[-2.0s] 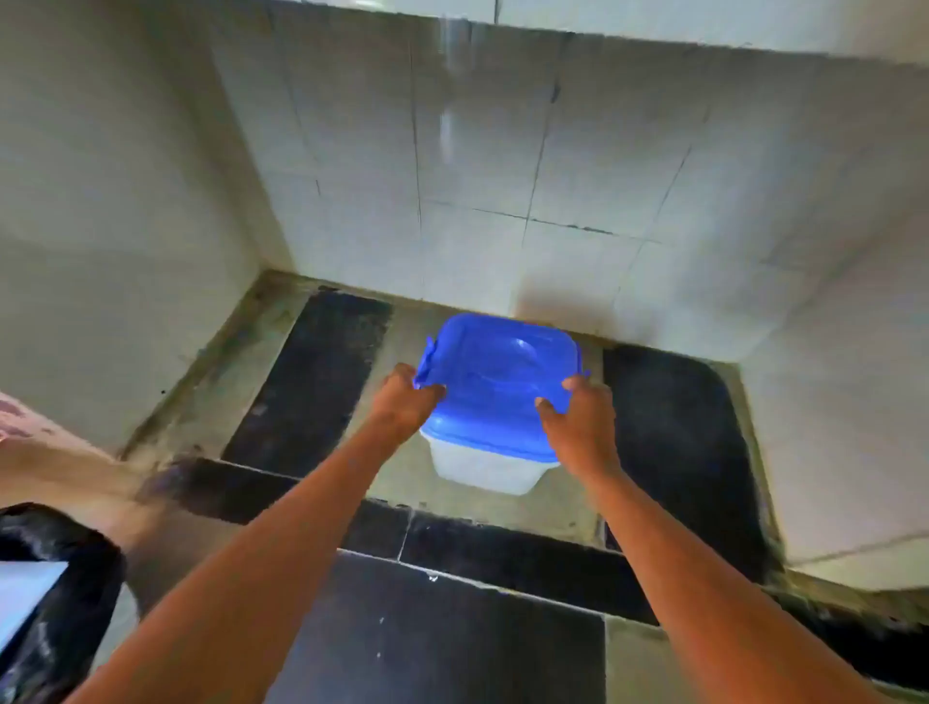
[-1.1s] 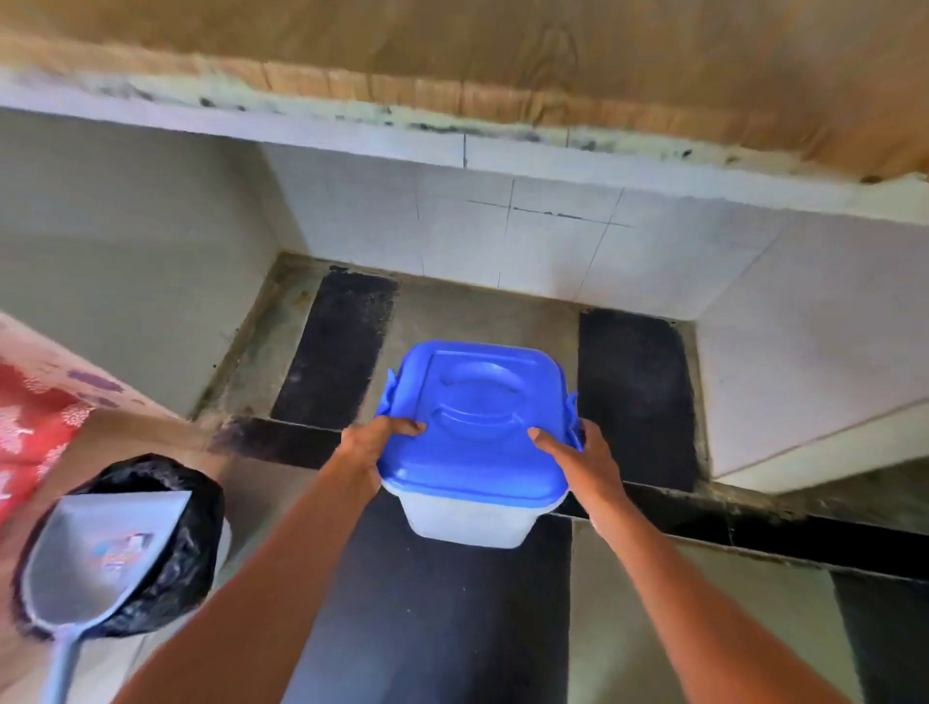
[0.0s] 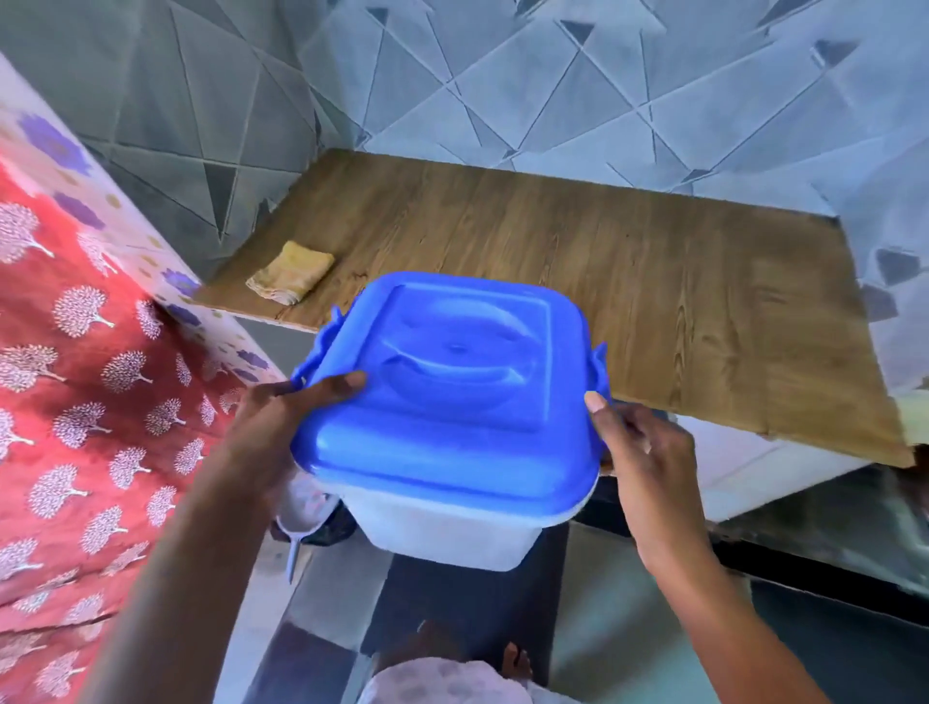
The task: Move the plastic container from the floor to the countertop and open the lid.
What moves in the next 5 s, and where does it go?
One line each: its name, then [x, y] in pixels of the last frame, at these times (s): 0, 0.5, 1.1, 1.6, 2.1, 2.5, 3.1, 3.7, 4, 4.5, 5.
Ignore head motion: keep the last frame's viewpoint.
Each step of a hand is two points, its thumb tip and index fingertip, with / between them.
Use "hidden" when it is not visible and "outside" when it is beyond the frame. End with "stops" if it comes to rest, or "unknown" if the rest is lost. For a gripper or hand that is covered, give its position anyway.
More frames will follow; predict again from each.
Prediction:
translucent white plastic container: [450, 472] [504, 237] [543, 140] [565, 146] [570, 129] stops
blue plastic lid: [456, 385] [512, 149] [553, 90] [573, 96] [576, 103] [573, 110] [571, 113] [566, 113] [570, 88] [599, 72] [738, 153]
left hand: [372, 389]/[372, 376] [437, 153]/[428, 172] [507, 121]/[502, 136] [519, 118]/[508, 141] [539, 94]/[509, 90] [528, 93]/[504, 87] [506, 86]/[500, 117] [473, 101]/[487, 112] [513, 67]/[523, 94] [502, 21]/[517, 30] [528, 119]/[521, 100]
right hand: [597, 398]/[590, 439] [631, 173]/[626, 212] [639, 120]/[634, 140] [648, 113]/[641, 150] [649, 87]/[647, 109] [663, 130]/[653, 142] [651, 100]/[634, 121] [648, 105]/[646, 126] [642, 86]/[646, 106] [679, 97]/[671, 85] [782, 186]/[758, 216]

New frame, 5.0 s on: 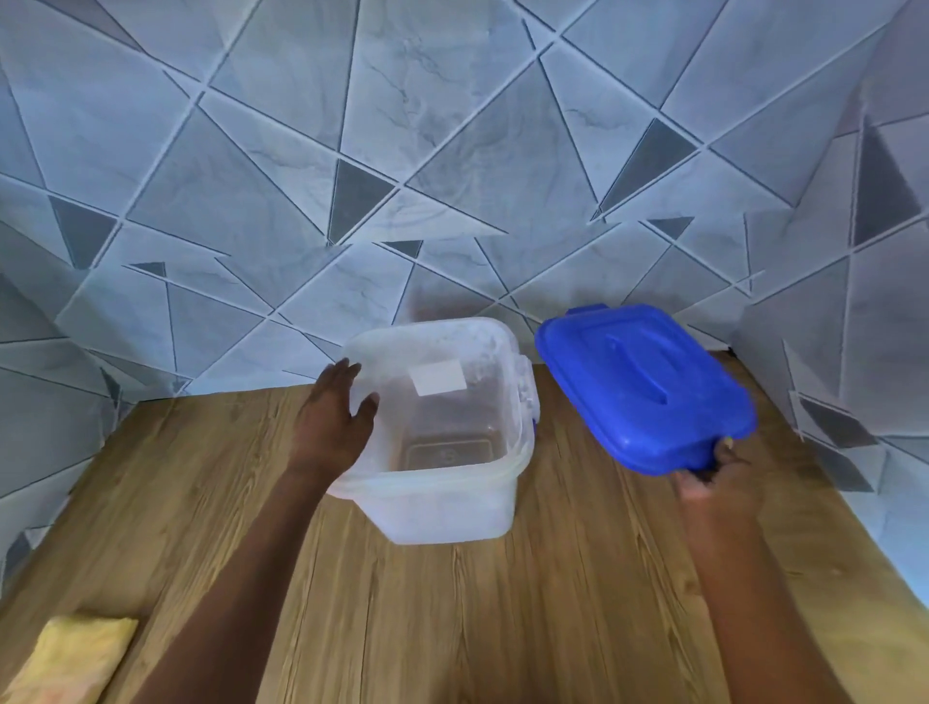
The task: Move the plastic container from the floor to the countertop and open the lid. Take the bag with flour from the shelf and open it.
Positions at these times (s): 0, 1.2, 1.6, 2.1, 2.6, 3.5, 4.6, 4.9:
blue plastic lid: [644, 386] [635, 446] [637, 478] stops
left hand: [371, 395]/[356, 366] [369, 396]/[353, 368] [338, 364]/[334, 338] outside unknown
right hand: [718, 428]/[690, 436] [645, 513]/[629, 479] [530, 350]/[522, 339] outside outside outside unknown

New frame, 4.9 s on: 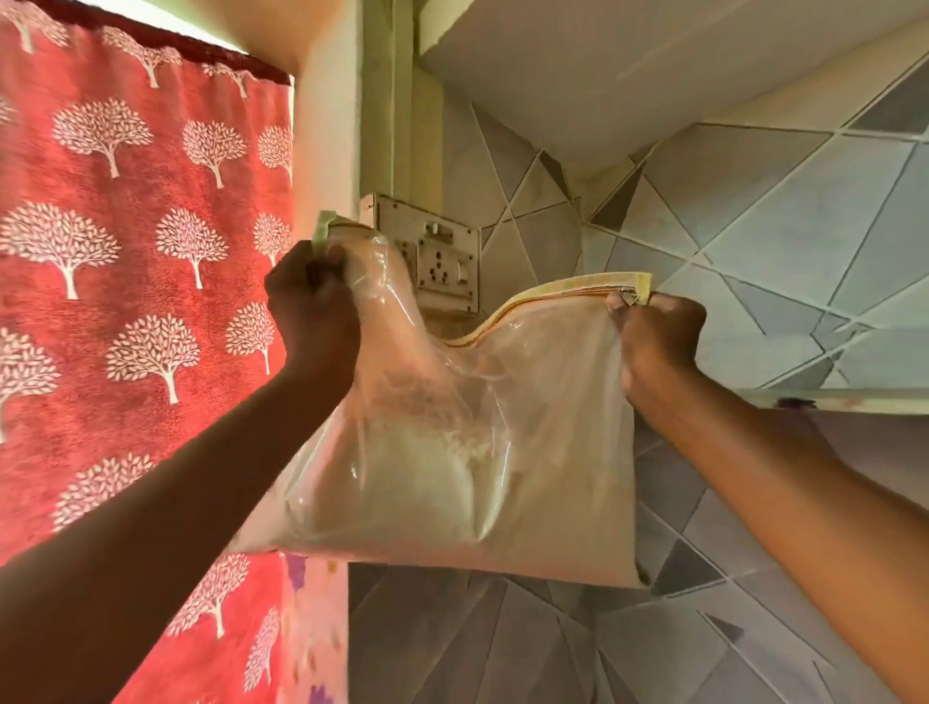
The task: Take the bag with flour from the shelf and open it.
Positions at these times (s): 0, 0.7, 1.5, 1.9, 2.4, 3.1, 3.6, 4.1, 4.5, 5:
clear zip bag of flour: [472, 428] outside outside outside outside outside outside outside outside outside
left hand: [332, 269]/[342, 281] [486, 559]/[499, 568] outside outside outside outside outside outside outside outside
right hand: [609, 297]/[609, 303] [792, 593]/[816, 610] outside outside outside outside outside outside outside outside

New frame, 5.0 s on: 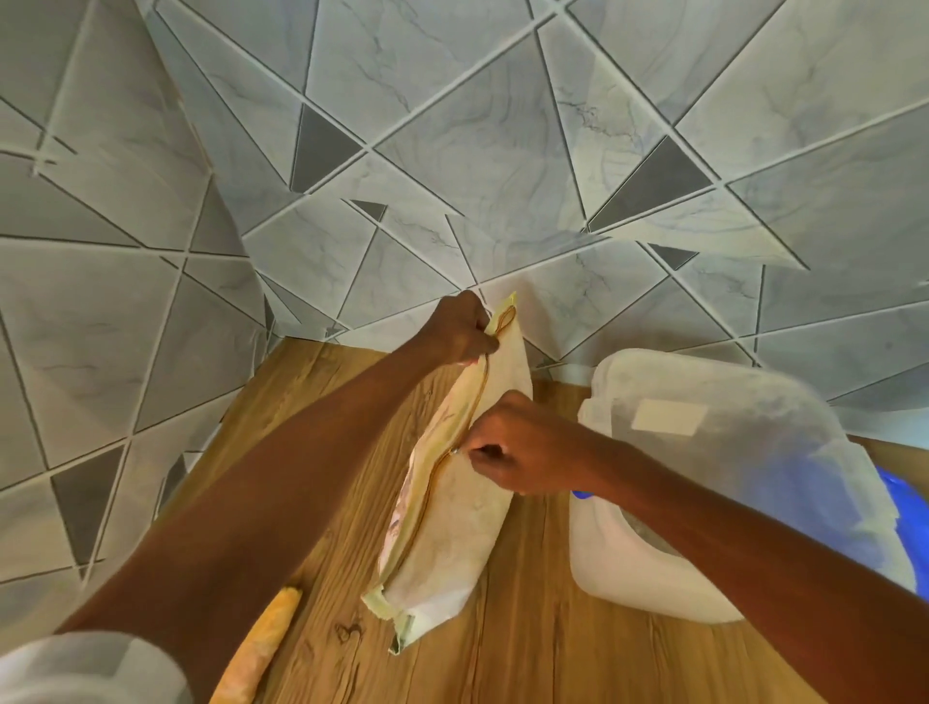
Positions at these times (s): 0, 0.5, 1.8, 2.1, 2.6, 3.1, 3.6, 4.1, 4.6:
clear zip bag of flour: [453, 486] [451, 477] [448, 494] [449, 494] [444, 494] [446, 499] [447, 494] [451, 504] [440, 506]
left hand: [490, 348]/[478, 347] [479, 353]/[465, 349] [383, 505]/[389, 499] [359, 473]/[383, 450] [356, 454]/[373, 448] [364, 491]/[388, 459] [422, 494]/[412, 490] [393, 541]/[402, 520] [349, 581]/[368, 566]
right hand: [469, 448]/[496, 465] [411, 564]/[446, 584] [465, 414]/[443, 399] [480, 404]/[467, 411] [500, 439]/[490, 432] [502, 433]/[501, 427] [486, 429]/[489, 423] [454, 474]/[401, 451] [452, 469]/[428, 464]

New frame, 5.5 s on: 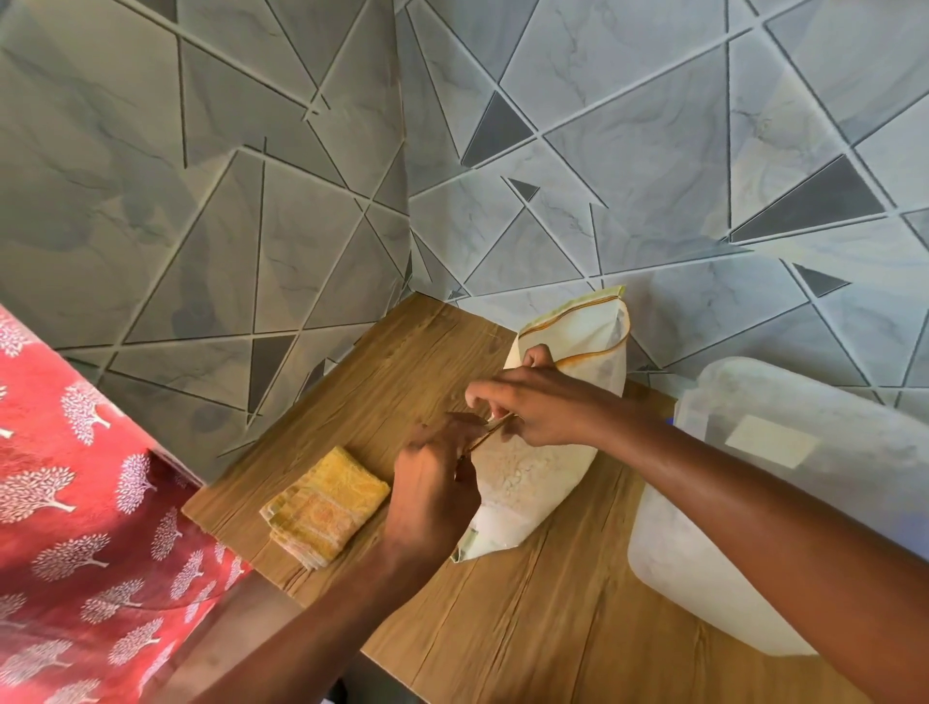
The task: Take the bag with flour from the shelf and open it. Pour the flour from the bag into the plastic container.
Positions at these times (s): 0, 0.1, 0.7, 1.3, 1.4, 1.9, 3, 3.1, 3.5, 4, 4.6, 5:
clear zip bag of flour: [540, 435] [538, 437] [530, 422] [516, 315] [504, 283] [526, 218] [723, 241] [728, 237] [748, 232] [766, 242] [833, 243] [865, 264]
left hand: [451, 471]/[486, 433] [457, 462]/[466, 434] [461, 538]/[463, 503] [403, 402]/[400, 391] [376, 369]/[384, 354] [303, 158]/[323, 169] [487, 17]/[512, 30] [497, 7]/[519, 14] outside outside outside outside
right hand: [511, 424]/[480, 409] [507, 427]/[484, 424] [509, 380]/[496, 389] [507, 233]/[532, 243] [512, 189]/[532, 204] [594, 13]/[609, 70] outside outside outside outside outside outside

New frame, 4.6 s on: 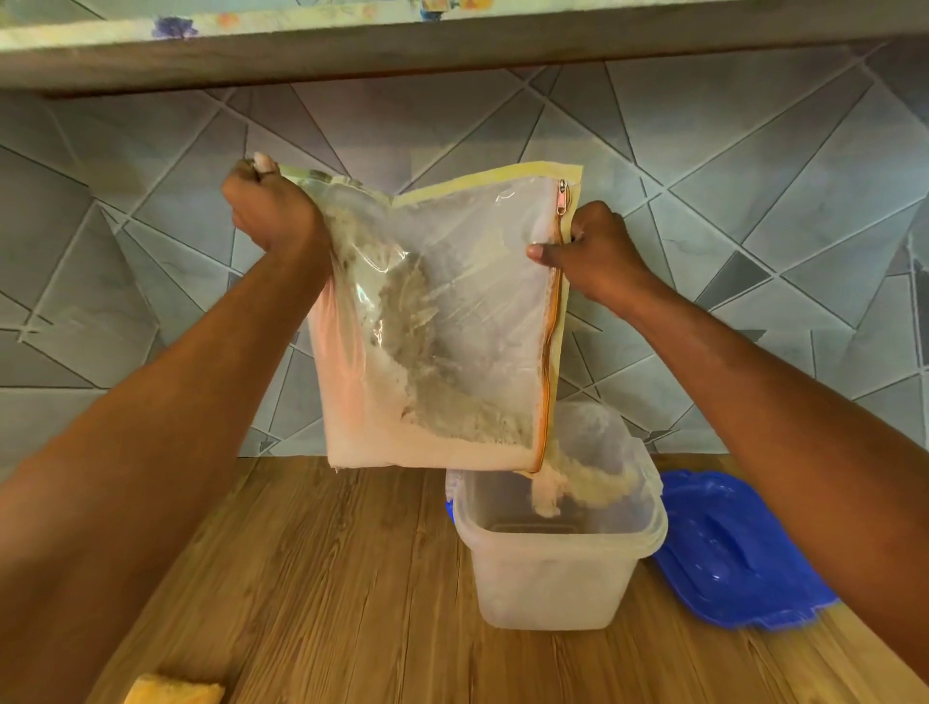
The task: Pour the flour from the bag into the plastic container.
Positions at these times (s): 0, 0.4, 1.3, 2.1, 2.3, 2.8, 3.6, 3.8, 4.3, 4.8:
clear zip bag of flour: [438, 322] [458, 329] [487, 320] [482, 327] [481, 326] [486, 319] stops
left hand: [256, 166]/[265, 168] [298, 163]/[316, 167] [349, 135]/[372, 146] [334, 139]/[363, 148] [333, 142]/[360, 148] [342, 134]/[369, 140] [359, 136]/[388, 147] [352, 144]/[374, 149] [341, 137]/[366, 146] [350, 144]/[377, 158]
right hand: [523, 248]/[556, 242] [547, 276]/[577, 267] [583, 303]/[606, 290] [590, 302]/[618, 286] [589, 301]/[618, 299] [599, 293]/[626, 289] [603, 300]/[632, 287] [590, 306]/[619, 296] [588, 291]/[612, 290] [586, 286]/[612, 292]

